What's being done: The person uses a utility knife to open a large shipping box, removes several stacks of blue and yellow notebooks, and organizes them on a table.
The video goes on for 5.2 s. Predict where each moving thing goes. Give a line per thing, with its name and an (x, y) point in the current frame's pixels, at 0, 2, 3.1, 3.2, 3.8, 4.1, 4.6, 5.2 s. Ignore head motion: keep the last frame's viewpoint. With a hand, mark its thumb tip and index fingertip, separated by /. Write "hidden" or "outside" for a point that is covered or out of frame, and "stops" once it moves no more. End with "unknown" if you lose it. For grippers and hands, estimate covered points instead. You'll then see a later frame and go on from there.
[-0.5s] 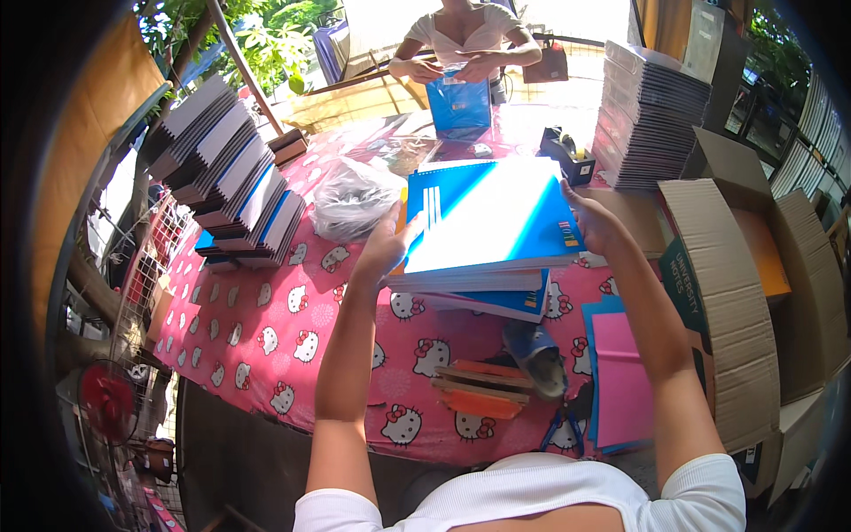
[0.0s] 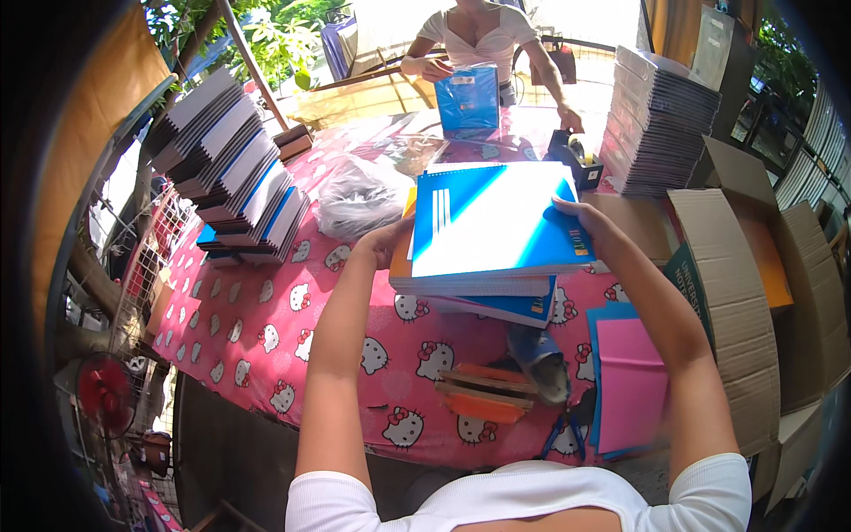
stack of blue notebooks: (497, 223) (731, 131) (510, 216) (512, 216) (535, 240) stops
stack of blue notebooks: (468, 285) (494, 234) (512, 280) stops
blue notebook cover sheet: (497, 217) (741, 124) (504, 205) (509, 206) (522, 220) stops
left hand: (415, 211)/(424, 225) (427, 247)/(434, 244) (441, 223)/(436, 205) (451, 224)/(440, 204) unknown
right hand: (555, 196)/(551, 213) (786, 168)/(778, 152) (560, 188)/(560, 204) (589, 159)/(592, 179) (743, 477)/(750, 466) unknown

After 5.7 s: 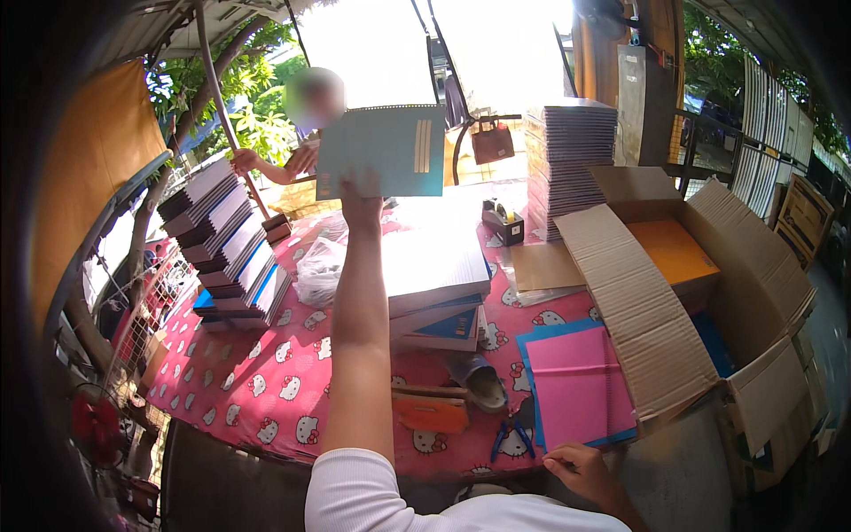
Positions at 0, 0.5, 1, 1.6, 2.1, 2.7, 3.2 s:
blue notebook cover sheet: (380, 152) (381, 143) (384, 143) (399, 154) (418, 145) (421, 239) (448, 275)
left hand: (348, 173)/(348, 162) (352, 178)/(348, 168) (351, 174)/(349, 165) (391, 179)/(373, 170) (410, 169)/(393, 160) (447, 252)/(449, 236) (503, 232)/(494, 215)
right hand: (546, 463)/(548, 458) (551, 453)/(553, 449) (556, 452)/(559, 449) (558, 456)/(561, 453) (560, 462)/(563, 458) (559, 469)/(561, 465) (600, 508)/(601, 504)

